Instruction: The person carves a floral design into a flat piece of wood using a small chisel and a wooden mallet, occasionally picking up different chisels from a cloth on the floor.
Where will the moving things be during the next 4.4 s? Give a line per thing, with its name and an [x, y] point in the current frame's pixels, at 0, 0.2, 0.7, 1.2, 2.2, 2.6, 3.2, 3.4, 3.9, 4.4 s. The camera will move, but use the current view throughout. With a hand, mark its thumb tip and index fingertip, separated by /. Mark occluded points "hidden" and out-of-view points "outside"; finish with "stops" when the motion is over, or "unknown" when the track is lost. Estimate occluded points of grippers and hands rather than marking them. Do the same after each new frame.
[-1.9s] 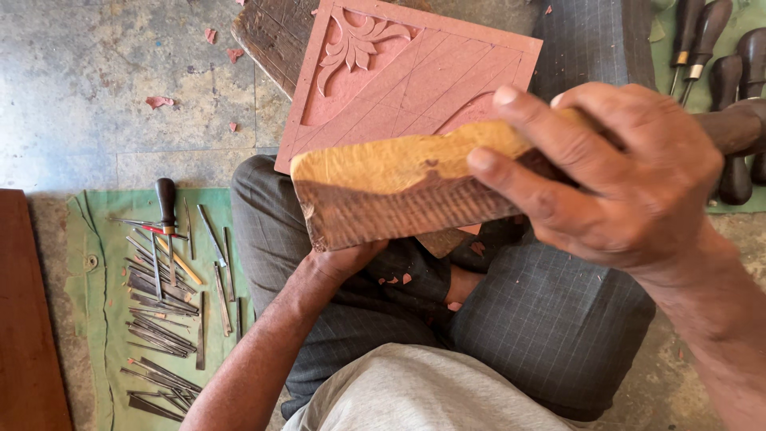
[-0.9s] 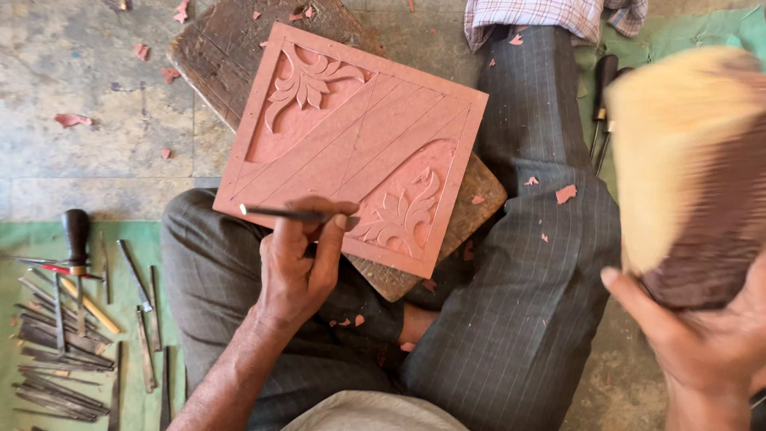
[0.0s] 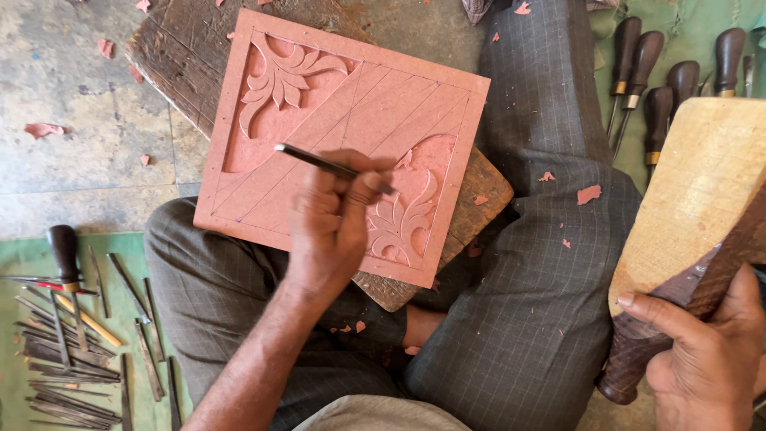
two-tone wooden mallet: [688, 233] [691, 235] [659, 218] [492, 219] [518, 225] [568, 223] [568, 218] [539, 192] [628, 179] [656, 212]
thin steel chisel: [333, 168] [360, 182] [399, 202] hidden hidden hidden hidden hidden [379, 111] [426, 123]
left hand: [370, 177]/[369, 169] [398, 190]/[386, 179] [419, 205]/[408, 194] [389, 223]/[390, 223] [422, 210]/[427, 189] [412, 212]/[413, 193] [415, 208]/[419, 187] [417, 200]/[413, 184] [414, 130]/[402, 114] [426, 153]/[429, 134]
right hand: [633, 294]/[681, 252] [629, 294]/[674, 258] [605, 287]/[658, 235] [558, 207]/[556, 203] [556, 211]/[583, 208] [622, 208]/[673, 193] [625, 203]/[686, 191] [591, 194]/[615, 185] [638, 232]/[737, 194] [606, 272]/[682, 220]

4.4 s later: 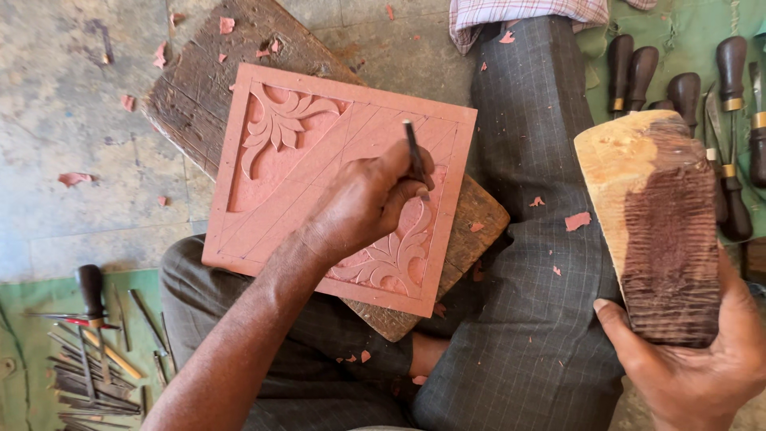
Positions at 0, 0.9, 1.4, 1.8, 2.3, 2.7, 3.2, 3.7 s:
two-tone wooden mallet: [656, 233] [650, 161] [583, 178] [625, 162] [699, 183] [649, 175] [684, 192] [679, 204]
thin steel chisel: [416, 156] [470, 187] [467, 185] [465, 181] [471, 183] [479, 183] [484, 187] [488, 196]
left hand: [418, 184]/[420, 166] [420, 202]/[455, 182] [426, 196]/[450, 185] [422, 189]/[457, 181] [424, 195]/[465, 180] [438, 200]/[463, 194] [433, 199]/[473, 195] [429, 201]/[486, 199]
right hand: [610, 296]/[682, 242] [614, 245]/[679, 210] [609, 245]/[689, 196] [591, 248]/[692, 199] [601, 261]/[719, 188] [623, 273]/[734, 204] [632, 284]/[749, 235] [618, 289]/[740, 242]

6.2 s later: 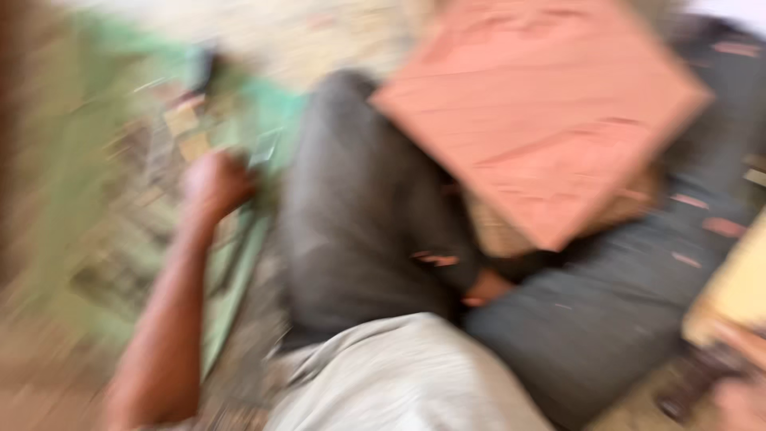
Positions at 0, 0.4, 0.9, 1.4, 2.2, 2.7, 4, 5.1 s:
two-tone wooden mallet: [733, 299] [756, 283] [742, 282] [754, 281] [591, 203] [628, 198] [608, 225] [740, 297]
thin dark steel chisel: hidden [197, 122] [476, 191] [478, 191] hidden hidden hidden [616, 171]
left hand: [258, 175]/[246, 178] [243, 151]/[238, 136] [499, 196]/[497, 186] [502, 197]/[498, 185] [469, 208]/[478, 202] [455, 203]/[461, 195] [464, 210]/[482, 191] [577, 182]/[600, 172]
right hand: [704, 326]/[755, 300] [693, 332]/[752, 307] [681, 327]/[737, 300] [681, 316]/[753, 285] [658, 219]/[675, 192] [683, 216]/[710, 203] [649, 234]/[661, 223] [672, 340]/[722, 304]

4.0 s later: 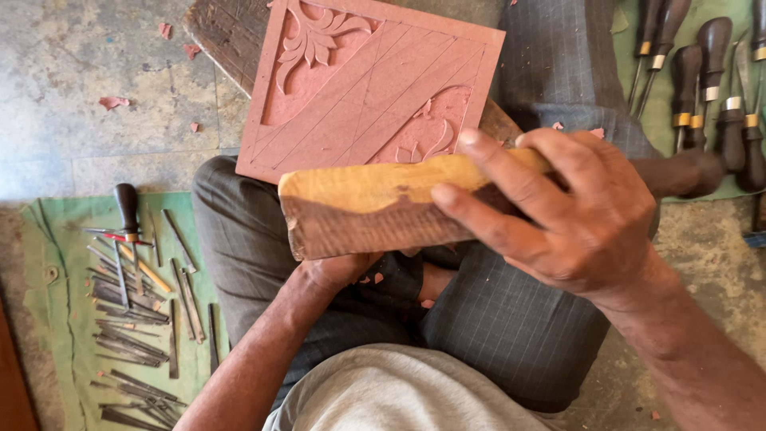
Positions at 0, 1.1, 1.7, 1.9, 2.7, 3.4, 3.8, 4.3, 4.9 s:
two-tone wooden mallet: [419, 204] [668, 198] [679, 141] [734, 119] [635, 130] [623, 144] [578, 155] [562, 168] [653, 176]
thin dark steel chisel: hidden [478, 134] [476, 147] [479, 155] [482, 155] [497, 158] [464, 167] [421, 179] [367, 194]
left hand: [383, 225]/[383, 203] [451, 159]/[463, 141] [442, 165]/[471, 145] [439, 170]/[477, 147] [462, 159]/[498, 145] [446, 173]/[494, 149] [454, 177]/[470, 152] [460, 178]/[492, 169] [394, 193]/[384, 188]
right hand: [473, 192]/[450, 184] [620, 271]/[658, 212] [630, 239]/[702, 169] [617, 226]/[713, 163] [588, 215]/[658, 152] [581, 222]/[663, 160] [598, 218]/[673, 171] [590, 228]/[644, 181] [588, 250]/[653, 199]

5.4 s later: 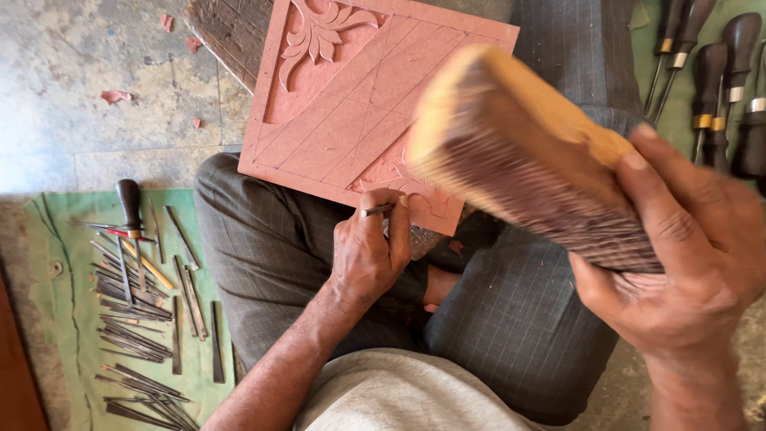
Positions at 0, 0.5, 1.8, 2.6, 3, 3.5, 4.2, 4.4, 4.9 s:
two-tone wooden mallet: [545, 168] [445, 180] [448, 197] [567, 158] [495, 148] [545, 146] [533, 151] [502, 160] [521, 165]
thin dark steel chisel: [381, 210] hidden hidden [415, 166] hidden hidden hidden hidden hidden
left hand: [404, 207]/[390, 196] [397, 218]/[399, 213] [396, 215]/[404, 205] [434, 175]/[428, 165] [420, 197]/[427, 186] [419, 179]/[427, 170] [422, 181]/[436, 176] [418, 185]/[435, 181] [437, 187]/[453, 175]
right hand: [578, 220]/[630, 158] [521, 181]/[494, 171] [498, 187]/[497, 177] [599, 214]/[671, 157] [546, 181]/[573, 145] [616, 203]/[689, 157] [574, 208]/[648, 170] [559, 188]/[570, 159] [570, 205]/[607, 172]

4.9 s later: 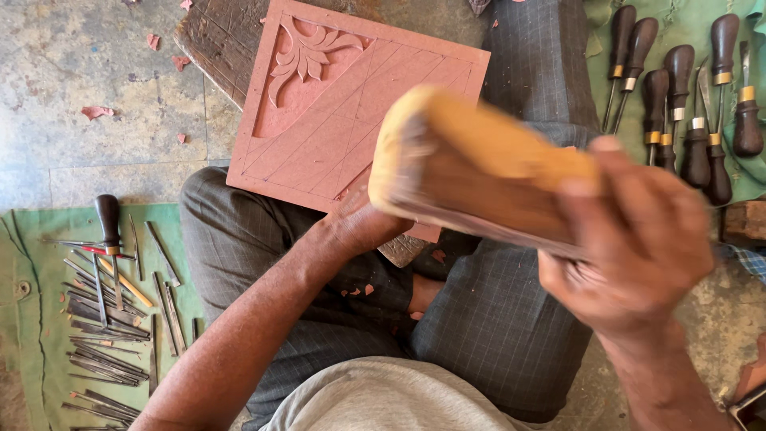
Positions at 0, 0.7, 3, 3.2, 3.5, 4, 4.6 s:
two-tone wooden mallet: [497, 174] [666, 211] [684, 238] [717, 187] [708, 234] [677, 270] [661, 261]
thin dark steel chisel: hidden [242, 144] hidden [173, 237] stops
slender steel chisel: hidden hidden hidden [193, 307] [188, 328] [297, 205] [358, 190]
left hand: [419, 198]/[434, 187] [290, 145]/[279, 132] [200, 310]/[197, 312] [208, 321]/[189, 312] [192, 328]/[184, 324] [313, 205]/[308, 193] [374, 189]/[362, 180]
right hand: [542, 210]/[571, 177] [636, 287]/[673, 229] [684, 239]/[698, 185] [692, 253]/[708, 201] [691, 265]/[684, 224] [667, 275]/[669, 237] [638, 276]/[650, 236]

